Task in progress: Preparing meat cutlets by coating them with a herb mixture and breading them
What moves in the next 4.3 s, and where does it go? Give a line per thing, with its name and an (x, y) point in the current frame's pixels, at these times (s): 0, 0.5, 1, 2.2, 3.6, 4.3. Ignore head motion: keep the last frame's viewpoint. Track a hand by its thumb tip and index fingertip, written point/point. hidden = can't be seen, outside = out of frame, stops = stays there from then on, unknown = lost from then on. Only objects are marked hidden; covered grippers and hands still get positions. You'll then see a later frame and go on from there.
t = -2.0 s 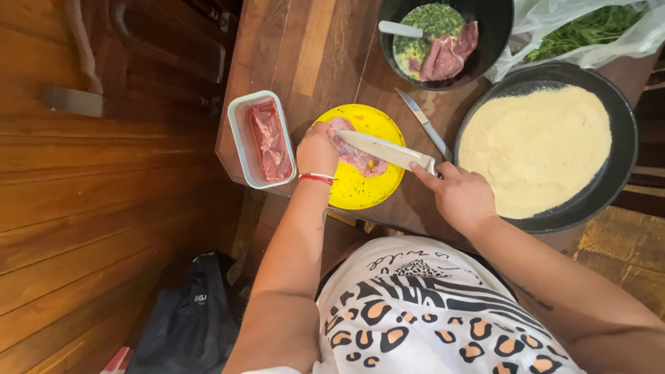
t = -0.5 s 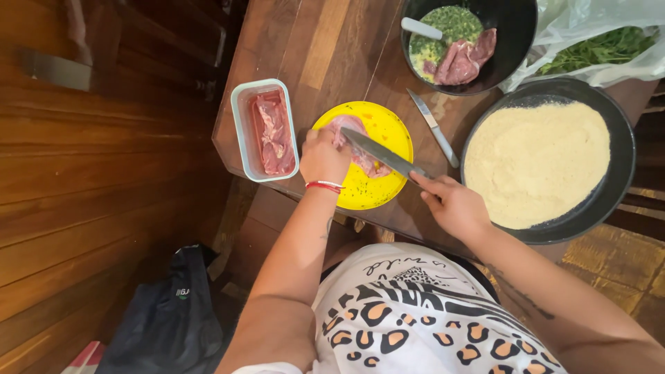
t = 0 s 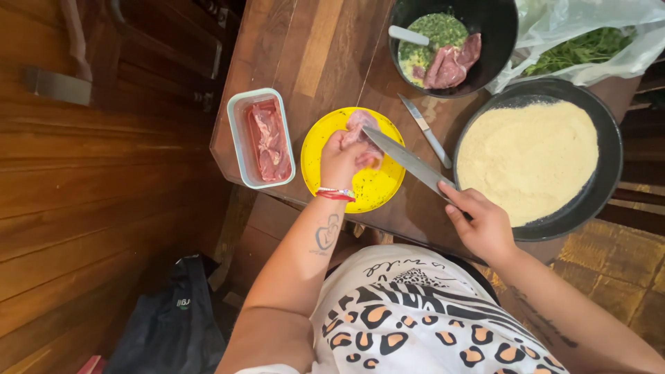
large chef's knife: (416, 166) (400, 183) (383, 185) (382, 172) (413, 206) (413, 206)
small knife with pale gray handle: (426, 130) (426, 130) (426, 130) (426, 130) (417, 132) (391, 166)
left hand: (366, 143)/(358, 139) (349, 175)/(337, 173) (336, 166)/(333, 166) (358, 152)/(355, 151) (347, 149)/(346, 152) (347, 149)/(346, 153)
right hand: (448, 208)/(443, 188) (443, 210)/(432, 193) (420, 213)/(409, 189) (414, 207)/(405, 176) (419, 157)/(429, 141) (411, 182)/(400, 161)

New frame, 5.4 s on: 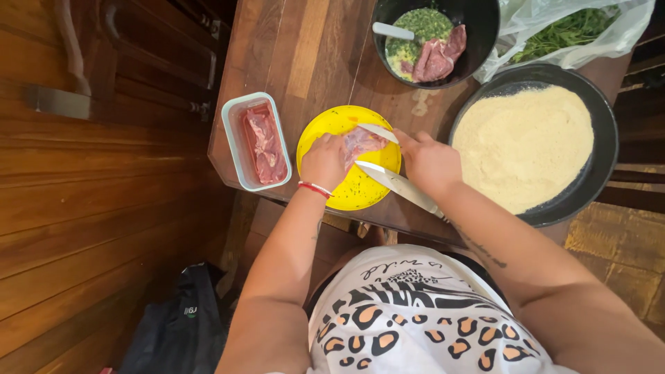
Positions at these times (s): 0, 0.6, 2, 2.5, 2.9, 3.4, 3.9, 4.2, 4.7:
small knife with pale gray handle: (391, 136) (416, 139) (411, 136) stops
left hand: (345, 152)/(343, 155) (335, 157)/(328, 135) (376, 151)/(372, 150) (375, 139)/(375, 140) (349, 136)/(354, 136) (352, 142)/(358, 143) (354, 141)/(358, 148) stops
right hand: (406, 153)/(394, 135) (421, 162)/(423, 134) (428, 218)/(431, 189) (444, 222)/(446, 200) (445, 210)/(436, 193) (441, 210)/(428, 196) stops

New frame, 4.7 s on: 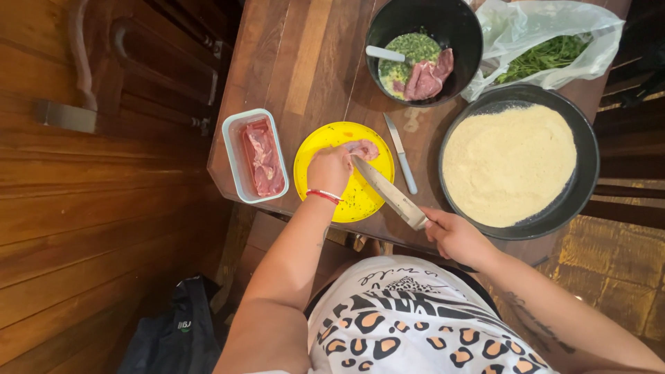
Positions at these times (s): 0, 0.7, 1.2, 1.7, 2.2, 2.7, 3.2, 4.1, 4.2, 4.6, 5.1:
large chef's knife: (395, 198) (390, 194) (383, 189) (379, 182) (370, 183) (369, 184) (370, 180) (384, 191) (387, 193) (395, 193) (386, 187)
thin pale pink meat slice: (353, 151) (355, 148) (354, 151) (328, 159) (328, 161) (327, 160) (347, 171) (344, 161) (345, 162) (350, 161) (351, 161)
left hand: (346, 158)/(347, 165) (347, 158)/(346, 163) (347, 162)/(347, 166) (354, 165)/(356, 166) (353, 155)/(354, 170) (364, 161)/(361, 175) (344, 145)/(338, 154) (344, 168)/(346, 167) (340, 165)/(346, 163) (338, 158)/(342, 157) (340, 156)/(341, 163)
right hand: (430, 224)/(415, 214) (419, 221)/(408, 211) (410, 215)/(400, 203) (407, 205)/(395, 196) (397, 203)/(389, 193) (398, 206)/(389, 191) (400, 205)/(390, 188) (413, 220)/(405, 204) (418, 222)/(410, 205) (438, 230)/(425, 210) (421, 214)/(407, 197)

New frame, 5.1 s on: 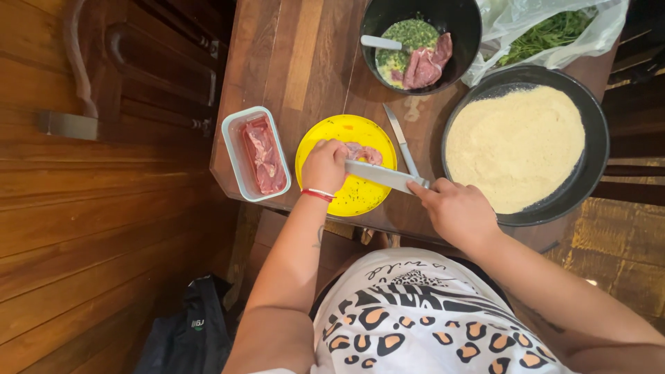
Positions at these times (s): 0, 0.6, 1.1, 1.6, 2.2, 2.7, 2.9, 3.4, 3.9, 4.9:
large chef's knife: (391, 178) (394, 187) (388, 184) (391, 185) (404, 189) (403, 184) (402, 184) (403, 178) (402, 173) (408, 164)
thin pale pink meat slice: (354, 153) (350, 157) (340, 157) (359, 156) (357, 153) (354, 154) (352, 153) (351, 153) (351, 148) (344, 135)
left hand: (343, 149)/(344, 155) (336, 138)/(341, 133) (264, 160)/(258, 143) (353, 158)/(351, 161) (350, 164)/(345, 160) (347, 165)/(345, 156) (347, 161)/(343, 158) (344, 162)/(339, 160) (345, 157)/(340, 158) (339, 145)/(343, 160)
right hand: (427, 203)/(413, 186) (432, 214)/(418, 196) (429, 213)/(415, 195) (432, 212)/(417, 195) (448, 220)/(433, 201) (448, 217)/(433, 198) (445, 217)/(431, 198) (442, 211)/(425, 190) (440, 212)/(424, 185) (452, 204)/(436, 178)

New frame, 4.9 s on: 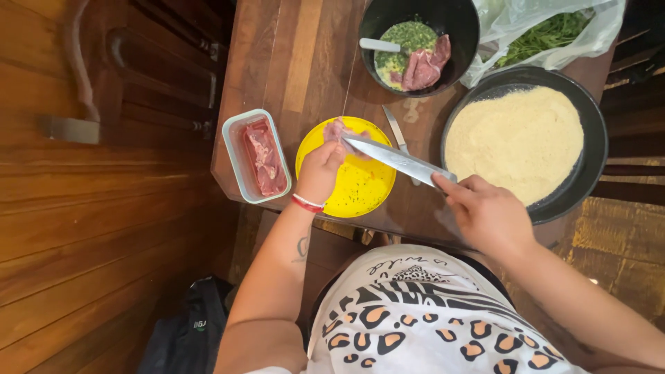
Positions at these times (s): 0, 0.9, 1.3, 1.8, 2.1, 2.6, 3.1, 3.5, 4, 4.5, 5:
large chef's knife: (408, 165) (377, 186) (347, 176) (327, 168) (348, 177) (389, 192) (395, 195) (397, 196) (419, 188) (428, 171) (427, 171)
thin pale pink meat slice: (345, 137) (355, 157) (355, 157) (353, 158) (352, 159) (354, 157) (354, 157) (354, 157) (361, 155) (351, 155) (352, 148)
left hand: (339, 147)/(344, 162) (331, 172)/(334, 178) (331, 172)/(334, 177) (333, 172)/(334, 178) (331, 169)/(330, 179) (325, 165)/(325, 177) (270, 163)/(257, 143) (278, 156)/(277, 148) (350, 161)/(348, 160) (351, 159)/(345, 154) (368, 165)/(352, 165)
right hand: (453, 205)/(437, 179) (434, 214)/(405, 192) (399, 202)/(372, 181) (380, 199)/(352, 177) (404, 207)/(374, 184) (455, 228)/(420, 199) (455, 231)/(426, 200) (449, 225)/(425, 200) (465, 222)/(446, 194) (479, 197)/(456, 173) (477, 196)/(454, 174)

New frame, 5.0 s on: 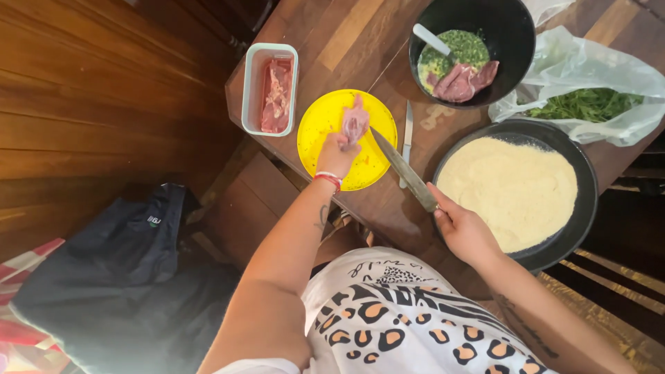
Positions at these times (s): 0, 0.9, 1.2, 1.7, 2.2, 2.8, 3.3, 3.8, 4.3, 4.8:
large chef's knife: (408, 175) (413, 176) (411, 177) (366, 155) (366, 151) (344, 148) (367, 159) (388, 169) (377, 160) (400, 173)
thin pale pink meat slice: (354, 123) (346, 144) (354, 138) (342, 135) (343, 138) (339, 139) (348, 143) (341, 142) stops
left hand: (363, 148)/(349, 142) (355, 148)/(366, 129) (336, 134)/(343, 115) (331, 153)/(332, 148) (334, 146)/(334, 137) (338, 153)/(334, 143) (341, 152)/(341, 145) (339, 158)/(341, 147) (344, 173)/(350, 164) (343, 169)/(347, 167)
right hand: (440, 216)/(431, 188) (440, 220)/(435, 192) (436, 220)/(431, 192) (415, 190)/(388, 164) (428, 176)/(395, 155) (405, 173)/(372, 151) (430, 183)/(399, 163) (458, 200)/(417, 175) (435, 197)/(399, 162) (452, 211)/(425, 184)

